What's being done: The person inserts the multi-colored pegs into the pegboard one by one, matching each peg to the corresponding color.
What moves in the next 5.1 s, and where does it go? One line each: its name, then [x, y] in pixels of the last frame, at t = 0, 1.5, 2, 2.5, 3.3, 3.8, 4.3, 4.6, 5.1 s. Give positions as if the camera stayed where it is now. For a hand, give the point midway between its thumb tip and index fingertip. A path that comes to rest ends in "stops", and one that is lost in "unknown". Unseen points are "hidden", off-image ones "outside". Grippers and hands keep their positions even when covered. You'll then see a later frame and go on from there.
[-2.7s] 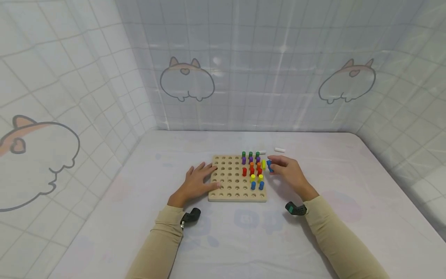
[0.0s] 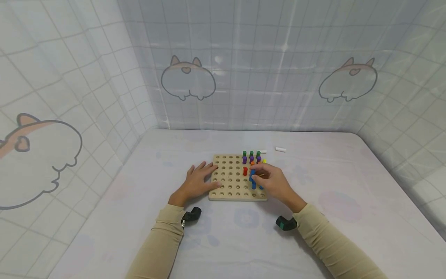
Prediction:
blue peg: [252, 175] [247, 184] stops
right hand: [245, 175] [240, 184] [239, 185] [241, 182] [265, 159] [265, 158] [262, 159] [258, 162] [258, 163]

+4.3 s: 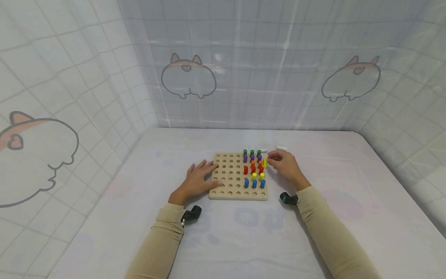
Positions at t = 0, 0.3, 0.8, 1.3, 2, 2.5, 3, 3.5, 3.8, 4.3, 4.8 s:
right hand: [262, 159] [259, 162] [259, 163] [258, 163] [259, 161] [260, 160] [262, 158] [262, 157] [259, 157] [255, 160] [251, 164]

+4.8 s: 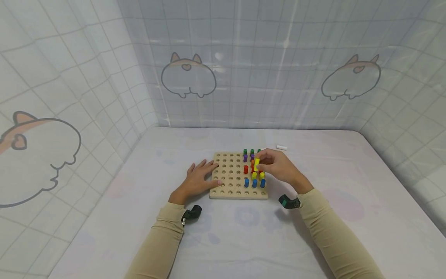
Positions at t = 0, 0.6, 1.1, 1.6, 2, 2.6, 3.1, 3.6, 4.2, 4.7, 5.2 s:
yellow peg: [256, 164] [252, 168] [247, 171] [247, 174] stops
right hand: [250, 163] [245, 167] [241, 170] [241, 174] [240, 174] [241, 175] [256, 158] [272, 149] [282, 143] stops

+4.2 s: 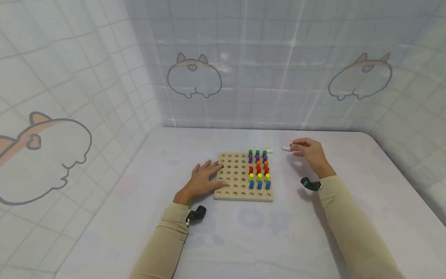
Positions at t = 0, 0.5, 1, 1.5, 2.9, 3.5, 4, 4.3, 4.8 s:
white peg: [286, 148] [286, 148] [289, 147] [287, 145] [290, 148] [288, 157] [283, 164] [280, 168] [278, 173]
right hand: [288, 144] [290, 143] [287, 144] [285, 146] [287, 148] [284, 155] [278, 162] [275, 167] [272, 171]

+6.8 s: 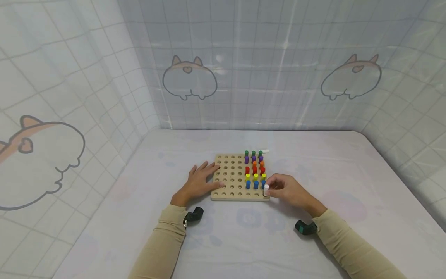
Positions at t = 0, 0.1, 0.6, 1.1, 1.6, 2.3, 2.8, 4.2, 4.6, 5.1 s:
right hand: [260, 192] [260, 192] [260, 192] [260, 192] [260, 193] [261, 193] [269, 171] [262, 149] stops

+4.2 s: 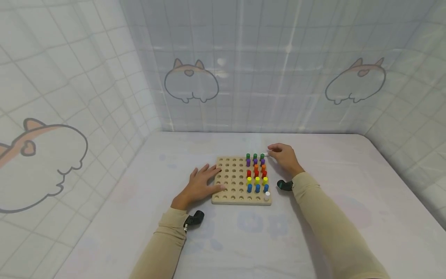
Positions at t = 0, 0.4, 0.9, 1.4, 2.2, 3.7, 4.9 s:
white peg: [266, 154] [265, 152] [265, 151] [270, 150] [272, 155] [272, 171] [265, 188]
right hand: [263, 151] [260, 152] [262, 153] [266, 151] [268, 156] [268, 168] [260, 185]

